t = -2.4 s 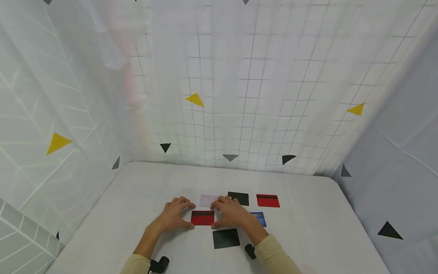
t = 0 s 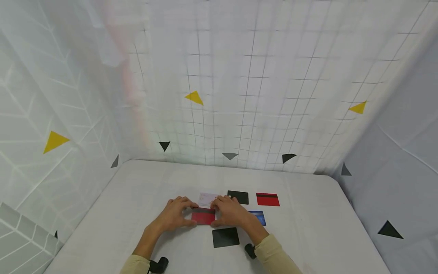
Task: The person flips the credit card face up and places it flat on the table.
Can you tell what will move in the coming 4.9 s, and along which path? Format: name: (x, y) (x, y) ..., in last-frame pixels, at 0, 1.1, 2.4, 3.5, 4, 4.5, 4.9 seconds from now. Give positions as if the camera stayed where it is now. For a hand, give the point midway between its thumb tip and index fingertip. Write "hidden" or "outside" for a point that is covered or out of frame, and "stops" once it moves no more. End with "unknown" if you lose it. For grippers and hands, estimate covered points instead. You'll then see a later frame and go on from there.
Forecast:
red VIP card: (203, 216) (208, 209) (211, 206) stops
left hand: (202, 216) (203, 212) (209, 212) (214, 212) (212, 210) stops
right hand: (215, 219) (219, 210) (218, 204) (213, 203) (213, 204) (212, 206) (213, 209)

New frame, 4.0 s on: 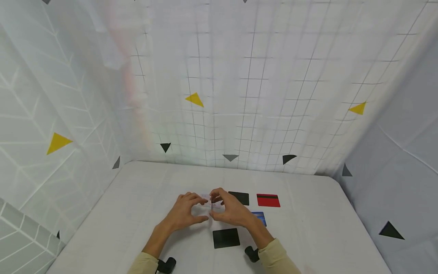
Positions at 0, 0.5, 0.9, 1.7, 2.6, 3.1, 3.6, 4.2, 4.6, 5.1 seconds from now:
red VIP card: (211, 206) (213, 206) (213, 208) (214, 211) (212, 213) (211, 214) (211, 215) (210, 218) stops
left hand: (212, 211) (209, 208) (211, 209) (212, 212) (207, 213) (205, 213) (205, 215) (205, 218) stops
right hand: (214, 205) (213, 207) (213, 210) (214, 213) (218, 215) (221, 216) (222, 217) (221, 221) stops

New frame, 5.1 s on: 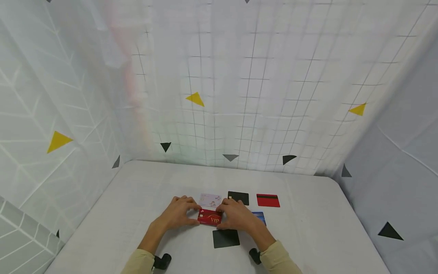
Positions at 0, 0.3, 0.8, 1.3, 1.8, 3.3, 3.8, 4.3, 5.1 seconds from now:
left hand: (205, 217) (205, 217) (205, 217) (204, 217) (207, 215) (220, 231) (223, 235) (224, 238) (225, 239)
right hand: (221, 221) (221, 221) (221, 221) (222, 221) (228, 220) (241, 232) (239, 235) (239, 237) (240, 239)

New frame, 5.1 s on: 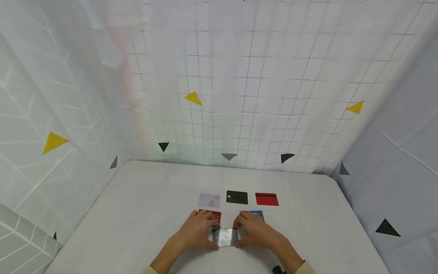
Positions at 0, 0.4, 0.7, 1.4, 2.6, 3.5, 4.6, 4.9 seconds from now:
black VIP card: (225, 237) (226, 237) (226, 237) (226, 236) (228, 229) (228, 225) (231, 224) (233, 222)
left hand: (224, 239) (224, 240) (224, 240) (225, 237) (226, 233) (229, 232) (233, 226) (232, 223)
right hand: (239, 238) (239, 238) (239, 238) (239, 238) (239, 229) (234, 224) stops

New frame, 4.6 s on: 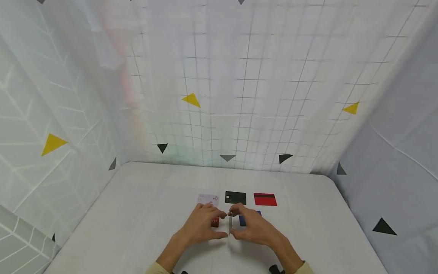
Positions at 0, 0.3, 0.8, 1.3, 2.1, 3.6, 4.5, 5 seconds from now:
black VIP card: (230, 224) (232, 222) (235, 224) (235, 225) (235, 231) (234, 234) stops
left hand: (231, 226) (230, 223) (232, 223) (232, 225) (230, 232) (230, 235) (236, 223) (245, 216)
right hand: (233, 221) (234, 222) (233, 226) (234, 227) (239, 234) (239, 238) (247, 223) (257, 217)

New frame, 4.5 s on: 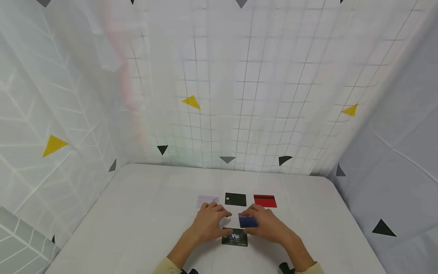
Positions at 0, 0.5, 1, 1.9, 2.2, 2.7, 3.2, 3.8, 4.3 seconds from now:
left hand: (236, 224) (245, 217) stops
right hand: (247, 224) (257, 218) (258, 221) (259, 222) (259, 221) (260, 220) (260, 221) (258, 220) (256, 216)

